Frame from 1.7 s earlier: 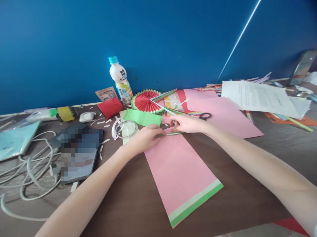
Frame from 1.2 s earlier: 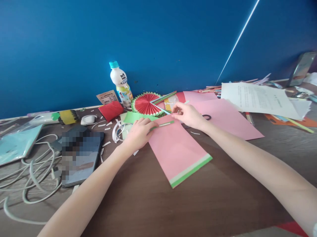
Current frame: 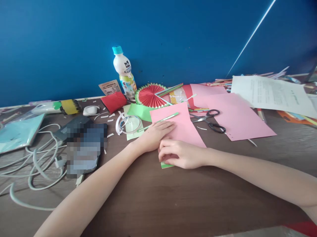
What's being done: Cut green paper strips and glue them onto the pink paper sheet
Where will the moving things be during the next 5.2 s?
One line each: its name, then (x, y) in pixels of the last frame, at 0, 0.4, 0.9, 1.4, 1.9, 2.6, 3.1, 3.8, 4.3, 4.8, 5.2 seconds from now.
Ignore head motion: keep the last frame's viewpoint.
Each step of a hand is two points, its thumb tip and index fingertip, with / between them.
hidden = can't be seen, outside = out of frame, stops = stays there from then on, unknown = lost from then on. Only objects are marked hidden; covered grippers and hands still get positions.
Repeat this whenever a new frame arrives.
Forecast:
pink paper sheet: (178, 132) (178, 132) (180, 129) (184, 126) (187, 126) (186, 125) (186, 125) (184, 125) stops
pale green paper strip: (163, 163) (163, 163) hidden hidden hidden hidden (168, 146) stops
bright green paper strip: (167, 166) (167, 166) hidden hidden hidden hidden (168, 150) (167, 148) (168, 149) stops
left hand: (171, 137)/(177, 126) (171, 136)/(177, 126) (161, 122)/(167, 123) (169, 141)/(170, 157) (171, 150)/(164, 147) (167, 148)/(161, 145) stops
right hand: (165, 163)/(163, 166) (165, 166)/(162, 164) (167, 161)/(166, 162) (172, 146)/(174, 149) (171, 150)/(165, 147) (169, 149)/(171, 149) (170, 146)/(173, 148) stops

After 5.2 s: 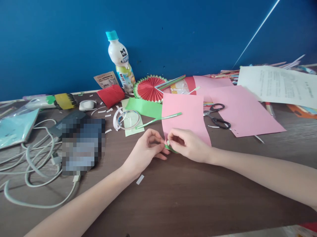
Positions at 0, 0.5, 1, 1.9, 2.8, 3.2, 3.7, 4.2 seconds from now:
left hand: (168, 145)/(160, 140) (169, 144)/(160, 140) (168, 144)/(160, 141) (167, 146)/(160, 142) (170, 144)/(161, 142) (169, 144)/(161, 143) (169, 145)/(159, 142) (163, 149)/(163, 147)

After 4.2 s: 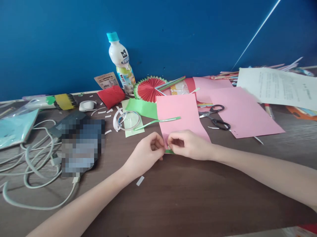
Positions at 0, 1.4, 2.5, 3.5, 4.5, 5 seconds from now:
pink paper sheet: (181, 122) (176, 121) (167, 123) stops
pale green paper strip: (169, 147) (176, 147) (182, 145) (190, 142) (207, 130) (225, 114)
bright green paper strip: (170, 152) (184, 151) stops
left hand: (163, 150)/(163, 148) (164, 149)/(171, 142) (164, 144)/(172, 135) (170, 152)/(175, 135) stops
right hand: (172, 147)/(172, 150) (183, 145)/(187, 147) (189, 142)/(193, 144) (200, 138)/(204, 140) (220, 122)/(226, 125) (238, 103)/(239, 108)

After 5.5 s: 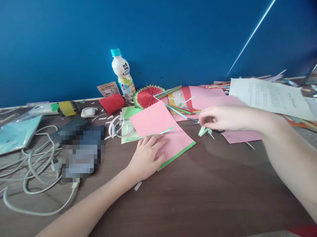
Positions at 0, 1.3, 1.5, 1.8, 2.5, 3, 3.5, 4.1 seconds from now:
bright green paper strip: (177, 155) (177, 155) (178, 147) (184, 136) (184, 137) (184, 137) (176, 149) (175, 152)
left hand: (165, 153)/(170, 140) (149, 147)/(159, 142) (150, 148)/(156, 146) (155, 150)/(159, 151) (164, 159)/(163, 154) (163, 158)/(163, 153) (165, 158)/(163, 153) (165, 160)/(165, 151)

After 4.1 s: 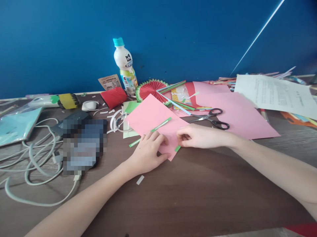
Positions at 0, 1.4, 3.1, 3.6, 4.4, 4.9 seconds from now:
pink paper sheet: (158, 124) (158, 124) (158, 124) (169, 129) (172, 137) (172, 137)
bright green paper strip: (178, 147) (201, 117) (194, 145) (214, 144) (202, 143) (188, 127)
narrow two-tone green paper strip: (151, 132) (151, 132) (151, 132) (141, 137) (102, 154) hidden
left hand: (167, 155)/(167, 146) (168, 155)/(175, 141) (168, 148)/(166, 131) (148, 141)/(138, 125) (190, 133)/(204, 145) (173, 137)/(174, 145)
right hand: (184, 144)/(185, 146) (211, 107)/(216, 108) (196, 154)/(200, 153) (218, 153)/(222, 154) (207, 132)/(219, 130) (201, 119)/(200, 120)

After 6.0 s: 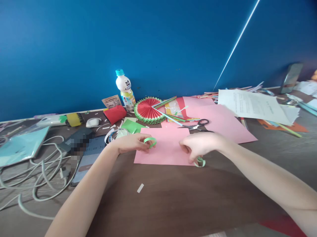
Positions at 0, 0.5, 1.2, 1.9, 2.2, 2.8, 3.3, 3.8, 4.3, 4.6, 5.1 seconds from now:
pale green paper strip: (200, 162) (198, 132) (191, 120) (191, 122) (192, 122) (193, 122) (193, 123) hidden hidden hidden hidden
bright green paper strip: (151, 141) (149, 140) (151, 141) (153, 142) (154, 141) (152, 142) (161, 141) (163, 139) (161, 135) stops
left hand: (151, 151)/(152, 147) (152, 147)/(153, 145) (153, 146)/(152, 146) (156, 144)/(156, 145) (156, 144)/(156, 145) (152, 147)/(154, 144) (157, 151)/(159, 146) (155, 150)/(157, 145) (151, 140)/(153, 137) (152, 139)/(153, 134) (150, 142)/(154, 137)
right hand: (193, 161)/(190, 154) (196, 129)/(195, 129) (191, 118)/(188, 118) (191, 117)/(185, 116) (189, 115)/(186, 116) (175, 129)/(173, 129) (163, 138)/(162, 138) (170, 132)/(170, 133) (174, 132)/(172, 133) stops

